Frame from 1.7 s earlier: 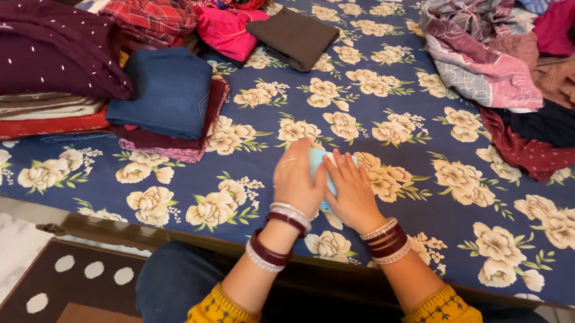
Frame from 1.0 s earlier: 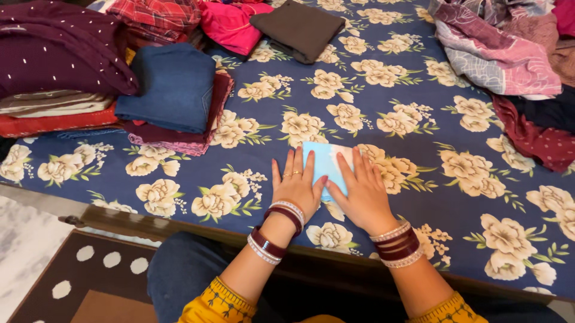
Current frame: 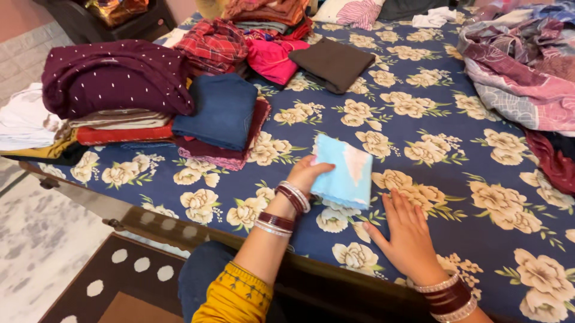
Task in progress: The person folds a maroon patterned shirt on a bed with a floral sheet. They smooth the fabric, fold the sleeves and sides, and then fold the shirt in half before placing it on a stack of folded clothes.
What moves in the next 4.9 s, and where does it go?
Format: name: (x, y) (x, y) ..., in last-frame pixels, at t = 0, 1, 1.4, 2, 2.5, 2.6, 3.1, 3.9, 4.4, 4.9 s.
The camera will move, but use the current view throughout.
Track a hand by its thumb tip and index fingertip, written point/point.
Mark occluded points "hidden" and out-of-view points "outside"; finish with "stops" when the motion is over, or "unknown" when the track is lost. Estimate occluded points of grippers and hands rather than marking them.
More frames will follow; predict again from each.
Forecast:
light blue folded cloth: (342, 171) (219, 99) (227, 105) stops
maroon patterned shirt: (553, 160) (553, 160) (553, 160) outside (536, 182) (499, 183) (464, 197) (435, 200) (414, 185) (385, 168)
dark navy garment: (564, 144) (564, 144) (564, 144) (564, 144) (564, 144) (564, 144) (564, 144) outside outside hidden
left hand: (331, 166)/(333, 159) (237, 94)/(229, 76) (353, 150)/(356, 162) (361, 168)/(361, 176) (364, 168)/(365, 177) (367, 168)/(369, 177) (393, 207)/(387, 187) (380, 194)/(380, 186) (334, 163)/(332, 161) (253, 146)/(250, 146)
right hand: (366, 226)/(387, 195) (369, 224)/(383, 196) (446, 205)/(453, 186) outside (463, 198)/(464, 199) (420, 203)/(422, 203) (396, 215)/(388, 216) (482, 201)/(492, 193) outside unknown

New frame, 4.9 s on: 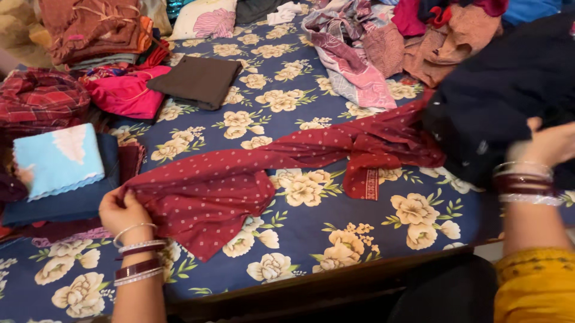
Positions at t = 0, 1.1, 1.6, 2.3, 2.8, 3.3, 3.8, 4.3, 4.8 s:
maroon patterned shirt: (270, 163) (347, 152) (364, 149) (374, 146) (325, 185) (331, 174) (336, 183) (360, 242) (353, 250)
left hand: (131, 190)/(127, 190) (246, 193)/(222, 170) (244, 193)/(220, 171) (211, 157)/(211, 150) (236, 197)/(233, 156) (306, 194)/(299, 181) (143, 185)/(147, 173) (181, 231)/(178, 192) (176, 252)/(179, 233)

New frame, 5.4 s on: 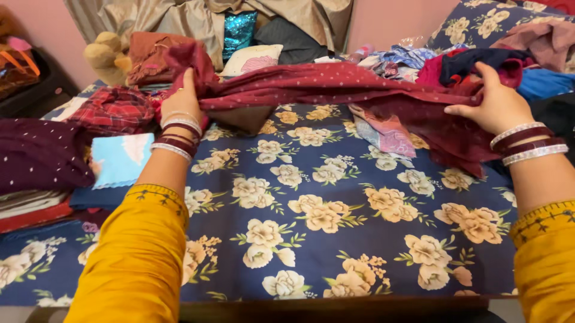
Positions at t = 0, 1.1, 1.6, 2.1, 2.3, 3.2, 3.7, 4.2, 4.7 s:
maroon patterned shirt: (346, 90) (363, 213) (363, 214) (368, 217) (364, 218) (357, 231) (362, 232) (340, 202) (319, 187)
left hand: (193, 103)/(192, 82) (172, 252)/(172, 237) (191, 263)/(202, 242) (178, 278)/(179, 265) (161, 280)/(161, 268) (227, 213)/(228, 197) (212, 194)/(216, 188) (174, 112)/(175, 109) (198, 84)/(195, 80)

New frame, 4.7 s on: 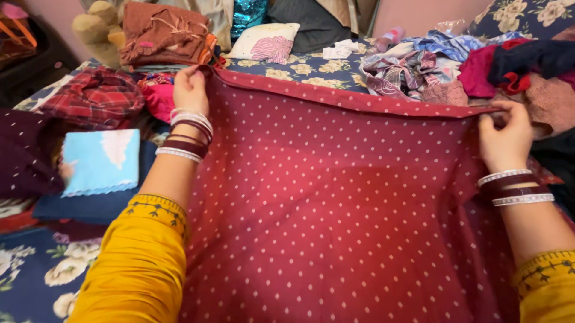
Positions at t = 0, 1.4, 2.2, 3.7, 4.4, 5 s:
maroon patterned shirt: (341, 206) (335, 193) (347, 174) (367, 172) (370, 174) (363, 171)
dark brown folded garment: (246, 96) (246, 96) (246, 96) (303, 94) (302, 88) (292, 81)
left hand: (199, 72)/(196, 66) (237, 129)/(220, 116) (217, 98)/(224, 101) (278, 92)/(259, 93) (289, 92)/(271, 85) (320, 200)/(319, 174)
right hand: (484, 117)/(492, 110) (355, 143)/(370, 121) (303, 155)/(304, 144) (305, 155)/(307, 143) (307, 154)/(309, 143) (314, 153)/(311, 142)

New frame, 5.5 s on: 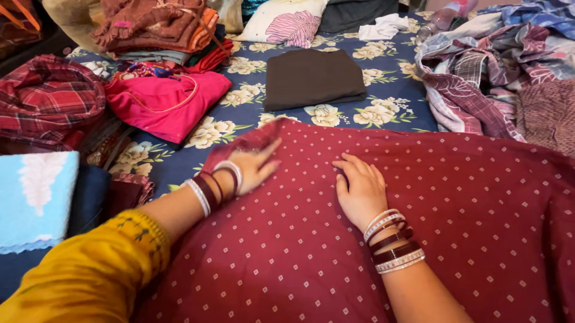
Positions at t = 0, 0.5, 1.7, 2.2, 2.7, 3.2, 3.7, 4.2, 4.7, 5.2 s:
maroon patterned shirt: (368, 224) (369, 216) (381, 258) (416, 310) outside outside outside outside outside outside
left hand: (278, 165)/(268, 158) (255, 142)/(256, 128) (200, 227)/(179, 204) outside outside outside outside outside/(203, 315) outside/(199, 297) outside
right hand: (340, 177)/(336, 164) (339, 179)/(336, 165) (343, 219)/(360, 189) (349, 278)/(361, 237) (354, 314)/(362, 267) outside outside/(239, 319) outside outside outside

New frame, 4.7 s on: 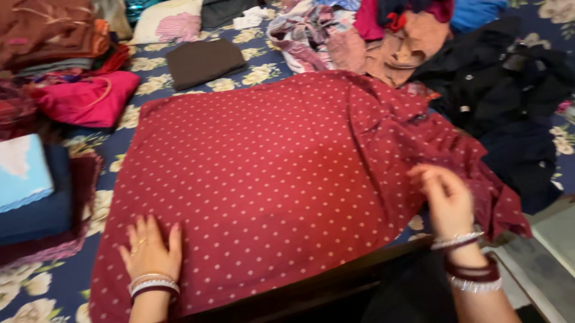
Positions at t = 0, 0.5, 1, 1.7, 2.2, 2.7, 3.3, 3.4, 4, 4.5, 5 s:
maroon patterned shirt: (296, 184) (301, 178) (311, 160) (303, 163) (308, 165) (316, 166) (327, 160) (327, 154) (318, 151) stops
dark navy garment: (521, 166) (537, 146) outside (570, 128) (570, 128) (570, 128) (570, 128) (570, 128) (570, 128) hidden hidden
black garment with buttons: (490, 81) (490, 81) (531, 79) (517, 71) (517, 71) (517, 71) (502, 72) (509, 72) (490, 46) stops
left hand: (182, 227)/(152, 213) (321, 204)/(304, 176) (319, 206)/(310, 174) (318, 206)/(306, 177) (318, 203)/(305, 174) (321, 205)/(308, 176) (306, 161)/(294, 139) stops
right hand: (427, 176)/(419, 176) (484, 172)/(473, 148) (517, 139)/(533, 129) (508, 146)/(511, 148) (568, 184)/outside (478, 127)/(481, 122) (417, 119)/(418, 103) (416, 107)/(419, 96) (423, 85)/(415, 88) (450, 35)/(455, 30) (444, 43)/(460, 34)

